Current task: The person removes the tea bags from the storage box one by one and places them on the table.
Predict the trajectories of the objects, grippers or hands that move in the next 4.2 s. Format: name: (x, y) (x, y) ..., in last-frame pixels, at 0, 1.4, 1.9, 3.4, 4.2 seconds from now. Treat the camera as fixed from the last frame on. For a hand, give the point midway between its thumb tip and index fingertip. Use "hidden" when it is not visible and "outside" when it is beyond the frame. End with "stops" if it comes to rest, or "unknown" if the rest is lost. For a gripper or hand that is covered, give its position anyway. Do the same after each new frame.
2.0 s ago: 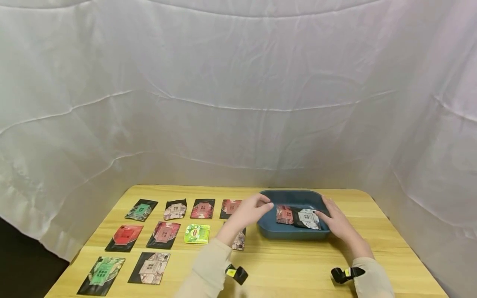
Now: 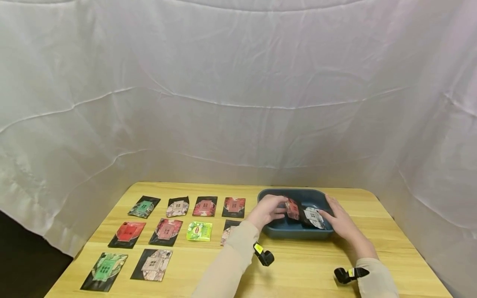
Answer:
red and black tea bag: (294, 209) (240, 226) (202, 249) (193, 262) (193, 262)
left hand: (289, 200) (233, 211) (208, 230) (212, 222) (262, 199)

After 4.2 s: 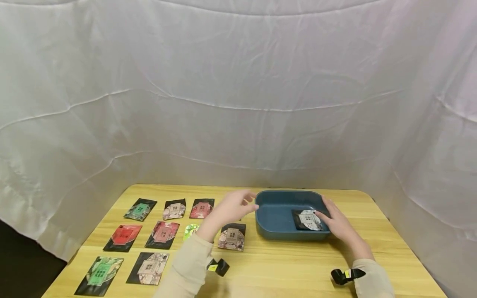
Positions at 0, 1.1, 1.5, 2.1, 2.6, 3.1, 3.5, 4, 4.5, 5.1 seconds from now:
white and black tea bag: (308, 219) (308, 219) (308, 219) (310, 221) (310, 220) (305, 215) (297, 212) (286, 209) (271, 210) (249, 230)
left hand: (259, 201) (298, 206) (298, 207) (302, 207) (304, 208) (297, 202) (290, 200) (279, 199) (263, 200) (241, 220)

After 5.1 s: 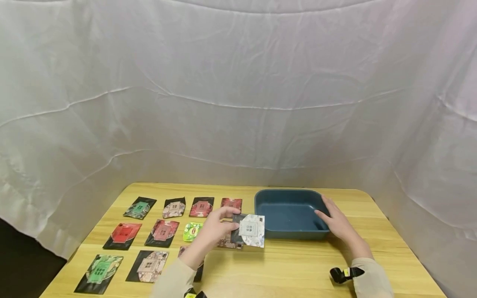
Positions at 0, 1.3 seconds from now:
white and black tea bag: (248, 229) (226, 268)
left hand: (241, 219) (222, 258)

